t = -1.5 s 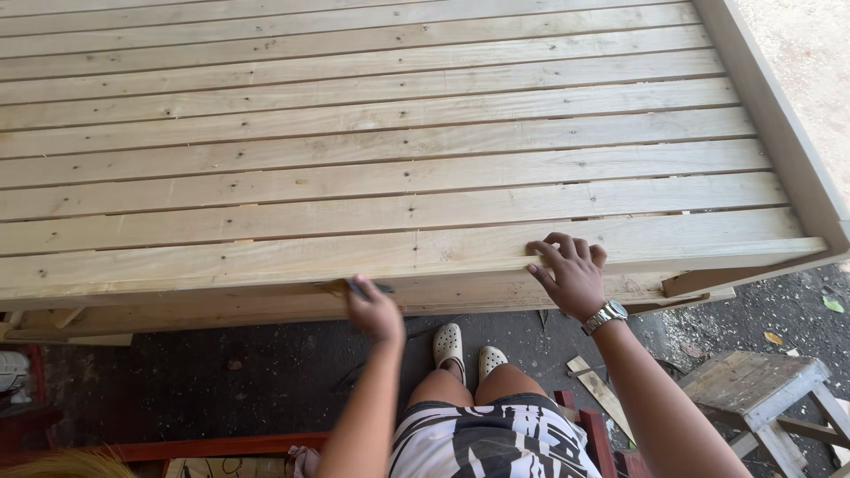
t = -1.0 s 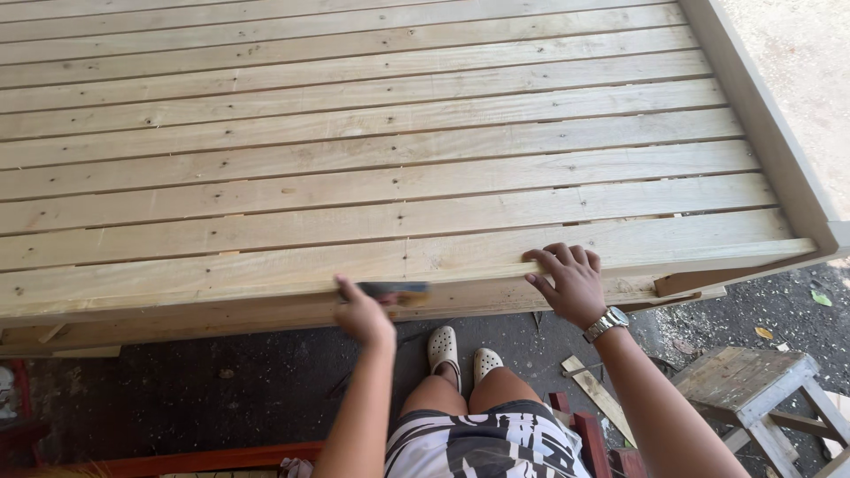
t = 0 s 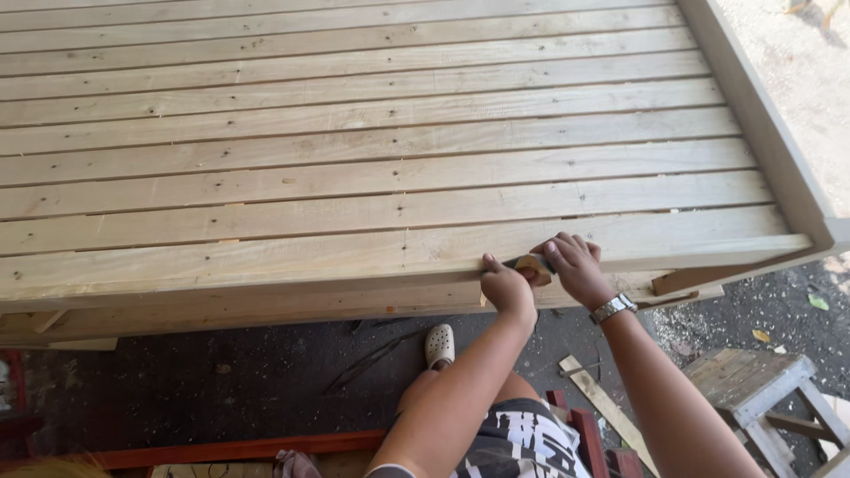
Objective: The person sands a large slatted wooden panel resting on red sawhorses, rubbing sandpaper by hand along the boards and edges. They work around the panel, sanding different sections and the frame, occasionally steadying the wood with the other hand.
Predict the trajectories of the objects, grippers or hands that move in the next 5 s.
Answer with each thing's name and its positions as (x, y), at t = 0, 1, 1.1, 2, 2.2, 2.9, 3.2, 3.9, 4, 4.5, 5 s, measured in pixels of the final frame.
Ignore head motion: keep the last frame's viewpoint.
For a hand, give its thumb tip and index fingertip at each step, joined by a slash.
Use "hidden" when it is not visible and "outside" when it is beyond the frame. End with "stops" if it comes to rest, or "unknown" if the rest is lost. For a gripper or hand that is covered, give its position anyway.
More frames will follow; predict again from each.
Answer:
yellow-backed sandpaper sheet: (526, 268) (493, 293) (419, 299) (363, 292) (419, 286) (241, 300) (354, 291) hidden hidden hidden hidden
left hand: (472, 263)/(496, 270) (444, 253)/(460, 236) (369, 267)/(384, 247) (325, 281)/(337, 264) (361, 277)/(381, 252) (213, 303)/(243, 291) (298, 289)/(302, 295) (193, 276)/(169, 281) (194, 279)/(170, 285) (162, 273)/(142, 265) (224, 269)/(205, 255)
right hand: (546, 241)/(532, 252) (542, 251)/(526, 256) (538, 254)/(524, 257) (449, 281)/(445, 263) (443, 274)/(432, 265) (419, 274)/(406, 269) (390, 276)/(381, 275) (379, 275)/(368, 270) stops

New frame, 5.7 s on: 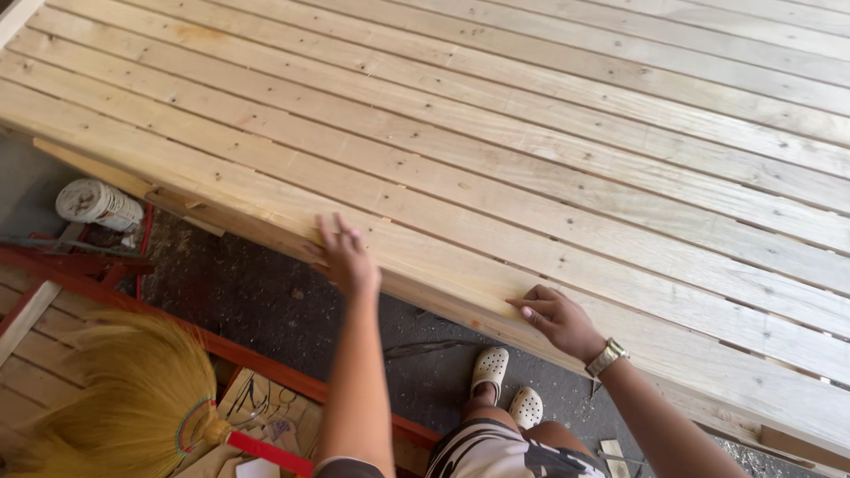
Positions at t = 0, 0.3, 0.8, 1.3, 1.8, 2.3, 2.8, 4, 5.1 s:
yellow-backed sandpaper sheet: hidden hidden hidden (472, 307) (459, 301) (394, 244) (530, 308) (418, 225) (463, 196)
left hand: (354, 225)/(338, 211) (431, 258)/(399, 239) (335, 241)/(311, 240) (467, 307)/(473, 292) (463, 306)/(449, 301) (398, 254)/(376, 229) (576, 318)/(573, 289) (455, 241)/(463, 236) (467, 190)/(460, 191)
right hand: (524, 310)/(513, 303) (540, 312)/(529, 309) (549, 308)/(541, 314) (546, 299)/(540, 309) (553, 292)/(541, 301) (583, 298)/(561, 304) (653, 312)/(630, 309) (608, 319)/(608, 324) (592, 308)/(593, 331)

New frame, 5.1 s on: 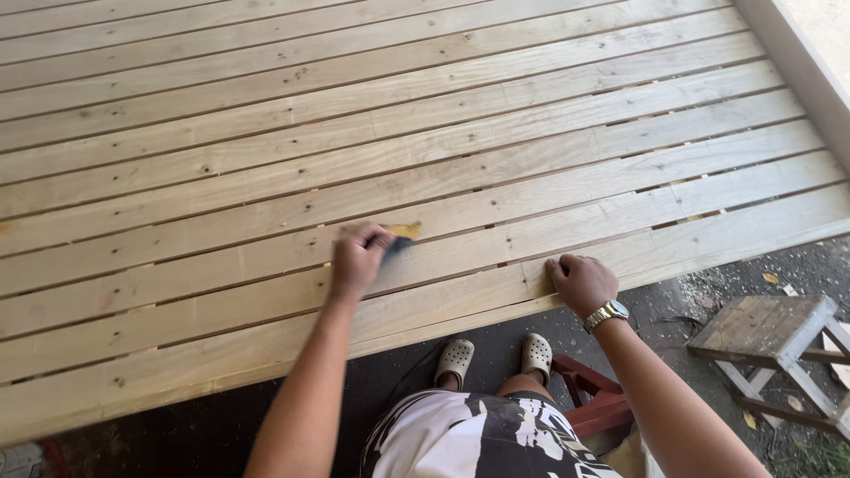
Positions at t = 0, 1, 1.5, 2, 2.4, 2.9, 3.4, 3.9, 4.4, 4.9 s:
yellow-backed sandpaper sheet: (390, 239) (376, 255) (345, 262) (356, 262) (349, 266) (374, 258) (369, 262) (353, 267) (494, 233) (449, 244)
left hand: (391, 232)/(385, 236) (406, 280)/(415, 283) (370, 294)/(379, 298) (349, 307)/(342, 297) (377, 297)/(380, 297) (391, 282)/(405, 290) (401, 285)/(405, 293) (384, 294)/(389, 295) (522, 263)/(520, 265) (476, 276)/(481, 278)
right hand: (550, 261)/(562, 278) (553, 258)/(562, 276) (554, 256)/(563, 273) (549, 267)/(558, 276) (547, 267)/(559, 278) (546, 267)/(558, 277) (540, 261)/(554, 273) (547, 269)/(555, 277) (544, 274)/(552, 281) (571, 268)/(579, 277)

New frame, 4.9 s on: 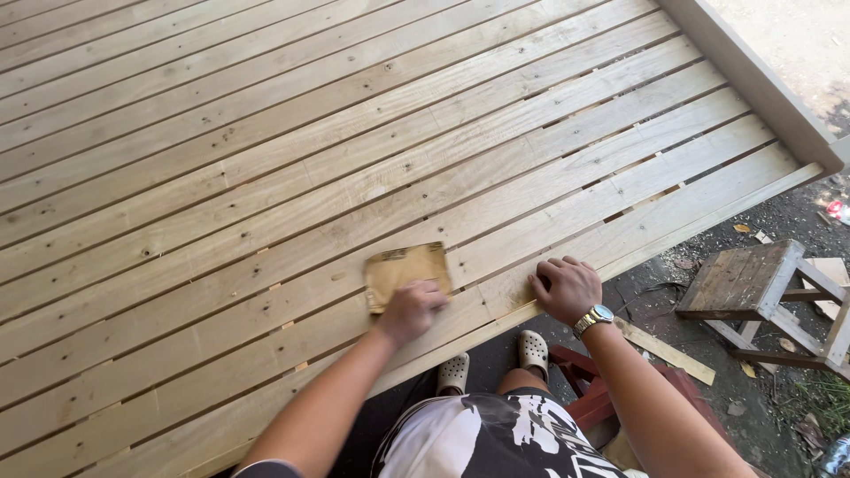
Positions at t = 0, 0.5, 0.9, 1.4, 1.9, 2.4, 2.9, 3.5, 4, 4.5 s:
yellow-backed sandpaper sheet: (408, 276) (402, 278) (531, 220) (537, 216) (543, 214) (666, 154) (666, 153) (690, 146) (611, 183) (683, 150)
left hand: (440, 303)/(446, 304) (436, 304)/(442, 305) (562, 244)/(561, 249) (571, 240)/(574, 240) (577, 240)/(585, 237) (697, 181)/(700, 182) (696, 180)/(705, 176) (724, 171)/(727, 169) (642, 208)/(653, 201) (716, 174)/(718, 177)
right hand: (532, 276)/(543, 282) (530, 279)/(541, 283) (547, 288)/(553, 286) (653, 225)/(653, 225) (690, 209)/(691, 206) (711, 201)/(720, 180) (729, 194)/(780, 169) (732, 192)/(771, 166) stops

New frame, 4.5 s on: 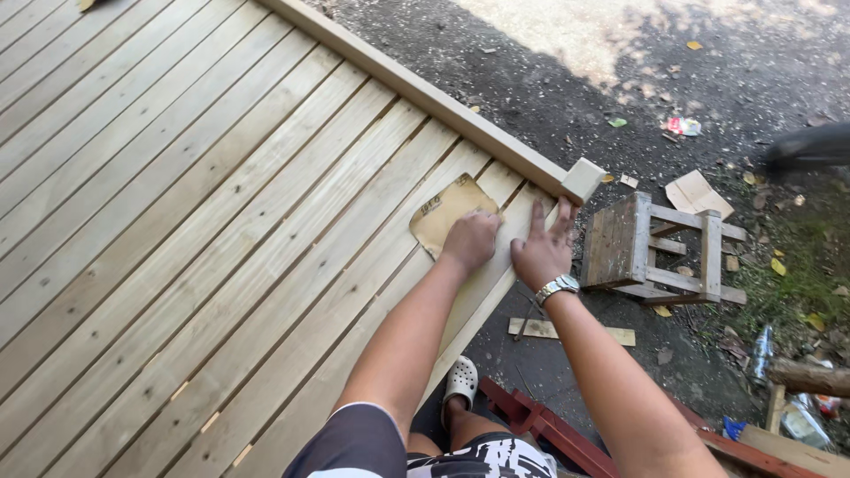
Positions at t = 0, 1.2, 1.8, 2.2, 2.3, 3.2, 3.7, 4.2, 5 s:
yellow-backed sandpaper sheet: (453, 216) outside (250, 459) outside outside outside outside outside outside
left hand: (491, 231)/(497, 230) outside/(297, 471) (299, 466)/(300, 462) outside outside outside outside outside outside
right hand: (517, 241)/(540, 201) (429, 345)/(435, 302) (407, 364)/(397, 322) (393, 387)/(372, 354) (391, 392)/(368, 360) (329, 466)/(307, 445) (302, 465)/(307, 451) (298, 456)/(299, 448) (312, 423)/(294, 395)

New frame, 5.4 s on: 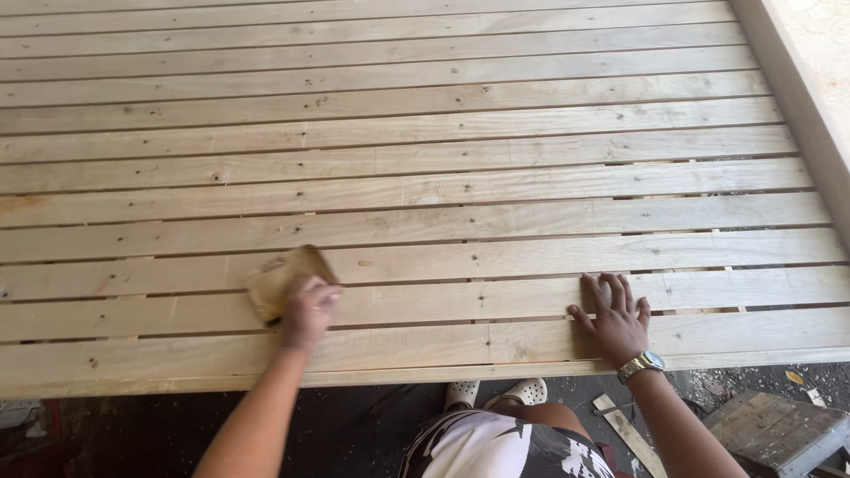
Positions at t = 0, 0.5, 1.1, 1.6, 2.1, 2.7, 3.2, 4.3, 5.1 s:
yellow-backed sandpaper sheet: (290, 283) (435, 272) (360, 275) (513, 260) (516, 260) (512, 260) (480, 261) (563, 260) (733, 254)
left hand: (338, 293)/(342, 289) (469, 286)/(472, 286) (408, 288)/(411, 288) (539, 271)/(545, 286) (549, 279)/(558, 283) (549, 279)/(557, 281) (511, 283)/(515, 285) (584, 275)/(605, 275) (758, 271)/(773, 273)
right hand: (571, 308)/(587, 275) (572, 308)/(587, 275) (568, 308)/(585, 275) (584, 314)/(597, 282) (620, 317)/(647, 293) (618, 318)/(645, 290) (619, 318)/(646, 290) (718, 315)/(740, 293) (811, 306)/(829, 292)

